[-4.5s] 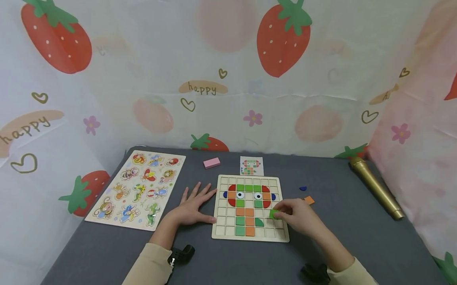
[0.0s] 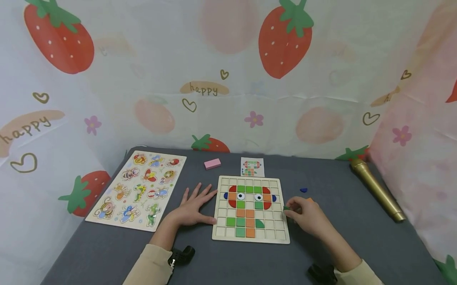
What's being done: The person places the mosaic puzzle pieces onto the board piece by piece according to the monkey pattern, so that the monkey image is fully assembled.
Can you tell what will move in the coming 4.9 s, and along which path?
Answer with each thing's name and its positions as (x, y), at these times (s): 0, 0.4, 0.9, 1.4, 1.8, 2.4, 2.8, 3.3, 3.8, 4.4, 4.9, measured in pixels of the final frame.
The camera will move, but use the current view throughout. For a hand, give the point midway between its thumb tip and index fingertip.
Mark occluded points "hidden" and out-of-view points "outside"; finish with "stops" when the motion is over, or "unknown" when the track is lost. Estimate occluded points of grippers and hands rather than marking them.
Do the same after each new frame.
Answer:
green quarter-circle tile: (287, 208) (273, 204) (248, 211) (233, 211) stops
orange square tile: (310, 199) (310, 199) (310, 199) (310, 199) (310, 199) (310, 199) (310, 199) (309, 200) (308, 201) (302, 195) (288, 197)
right hand: (278, 206) (265, 201) (244, 205) (230, 204) (227, 207) (245, 205) (266, 202) (291, 191) (302, 198) (296, 195) (282, 196)

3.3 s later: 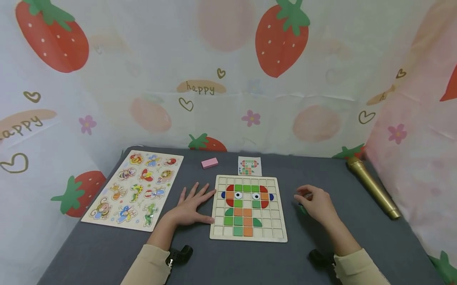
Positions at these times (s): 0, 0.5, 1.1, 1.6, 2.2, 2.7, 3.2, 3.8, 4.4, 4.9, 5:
orange square tile: (306, 199) (305, 199) (299, 193) (285, 195) (259, 213) (241, 224) (227, 229) stops
right hand: (288, 190) (299, 196) (293, 193) (279, 195) (255, 207) (238, 216) (224, 222) (225, 223) (252, 212) (278, 203) (281, 202)

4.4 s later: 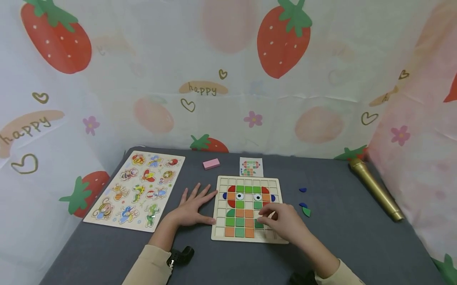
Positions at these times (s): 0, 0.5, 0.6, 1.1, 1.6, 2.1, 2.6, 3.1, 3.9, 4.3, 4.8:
green quarter-circle tile: (306, 212) (306, 212) (306, 212) (306, 213) (305, 211) (303, 210) (278, 209) (252, 215) (220, 228) stops
right hand: (253, 213) (279, 204) (283, 203) (297, 201) (297, 208) (294, 209) (273, 204) (248, 210) (218, 220) (219, 222) (237, 215)

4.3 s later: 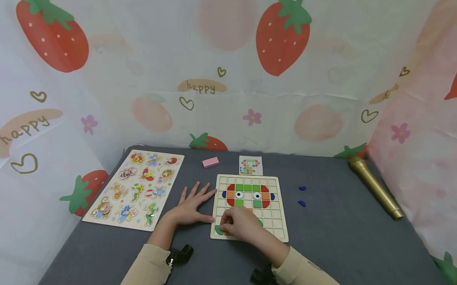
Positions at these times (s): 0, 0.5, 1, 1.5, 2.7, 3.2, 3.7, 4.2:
blue semicircle tile: (302, 203) (302, 203) hidden hidden (295, 199) (282, 197) (265, 204) (244, 209)
right hand: (218, 221) (236, 214) (264, 203) (285, 194) (288, 198) (275, 195) (260, 199) (240, 203)

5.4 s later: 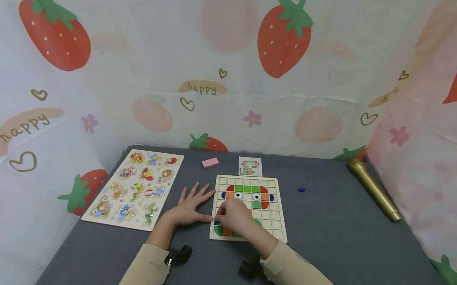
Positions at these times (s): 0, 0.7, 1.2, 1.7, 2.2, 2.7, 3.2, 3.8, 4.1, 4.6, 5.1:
blue semicircle tile: (301, 189) (301, 189) (301, 189) (300, 189) (293, 189) (286, 189) (267, 195) (246, 203) (235, 208) (221, 210) (218, 212)
right hand: (214, 211) (260, 181) (288, 181) (293, 187) (294, 187) (278, 184) (260, 188) (241, 197) (232, 202) (220, 203) (215, 205)

